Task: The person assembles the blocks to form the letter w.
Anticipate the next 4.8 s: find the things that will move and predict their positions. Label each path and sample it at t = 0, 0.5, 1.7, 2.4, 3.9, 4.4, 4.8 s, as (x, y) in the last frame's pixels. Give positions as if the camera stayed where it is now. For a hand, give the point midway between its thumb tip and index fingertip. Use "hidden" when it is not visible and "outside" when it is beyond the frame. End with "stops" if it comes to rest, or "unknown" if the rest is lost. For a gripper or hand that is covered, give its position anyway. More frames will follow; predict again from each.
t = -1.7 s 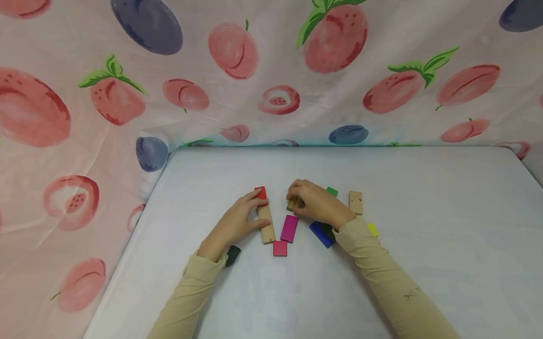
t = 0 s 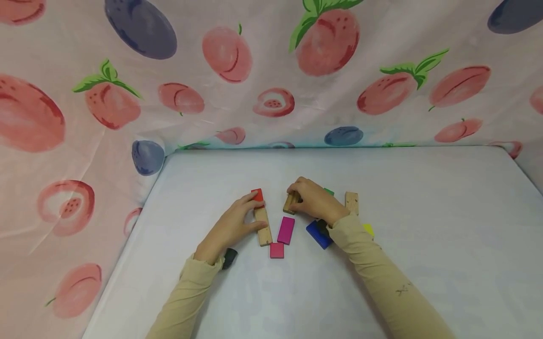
right hand: (290, 201) (290, 203) (289, 206) (290, 207) (309, 198) (319, 196) (325, 197)

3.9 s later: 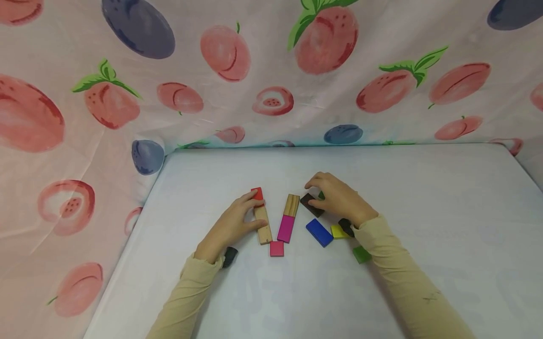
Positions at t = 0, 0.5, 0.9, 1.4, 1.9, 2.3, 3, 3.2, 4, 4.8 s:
dark green square block: (322, 195) (322, 195) (326, 193) (326, 194) (326, 194) (326, 194) (326, 193) (326, 193) (311, 187) (300, 187)
right hand: (309, 197) (319, 195) (324, 195) (325, 195) (325, 195) (325, 195) (325, 195) (325, 195) (311, 188) (299, 188)

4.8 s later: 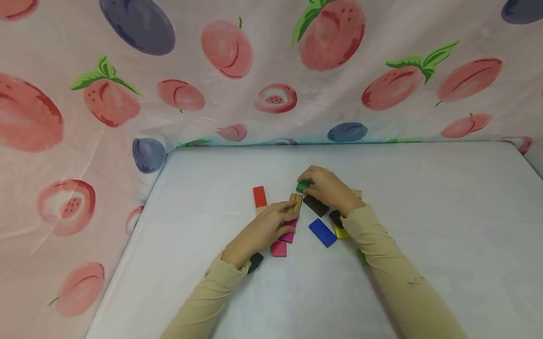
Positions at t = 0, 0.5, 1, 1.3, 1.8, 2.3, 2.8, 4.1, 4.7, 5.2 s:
right hand: (301, 187) (304, 189) (305, 190) (305, 191) (305, 191) (305, 191) (310, 193) (315, 203) stops

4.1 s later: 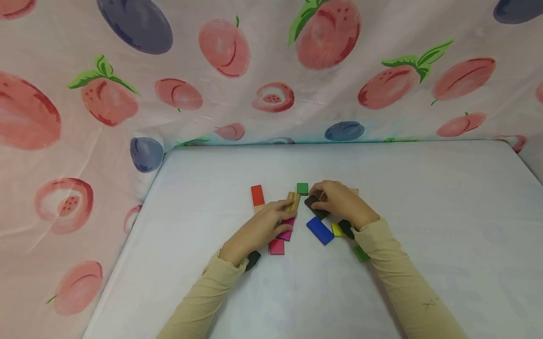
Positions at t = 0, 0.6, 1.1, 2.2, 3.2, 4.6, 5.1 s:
right hand: (312, 201) (314, 201) (313, 201) (312, 199) (311, 198) (315, 203) (316, 212)

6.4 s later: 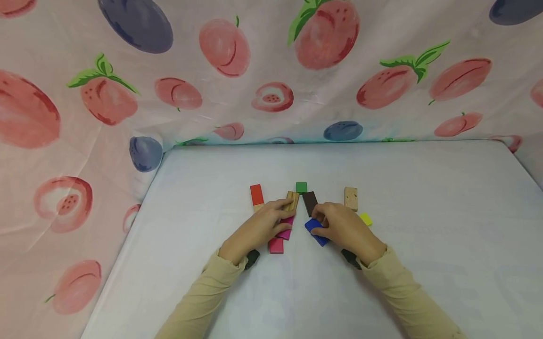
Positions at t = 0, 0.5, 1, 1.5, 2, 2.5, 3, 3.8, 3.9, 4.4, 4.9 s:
right hand: (314, 227) (317, 227) (319, 225) (319, 223) (318, 221) (317, 219) (322, 216) (340, 223) (341, 226) (349, 234) (353, 245)

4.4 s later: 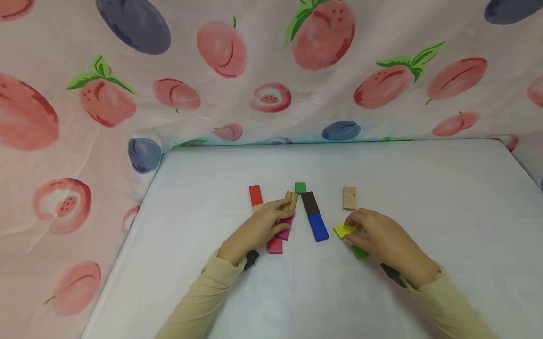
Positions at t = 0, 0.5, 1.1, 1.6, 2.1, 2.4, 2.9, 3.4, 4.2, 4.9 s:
light green square block: (360, 251) (360, 251) (360, 251) (359, 250) (349, 250) (345, 250) (338, 250) (333, 248) stops
right hand: (348, 234) (351, 245) (357, 254) (356, 255) (347, 254) (344, 253) (337, 253) (332, 251) (330, 249) (334, 237)

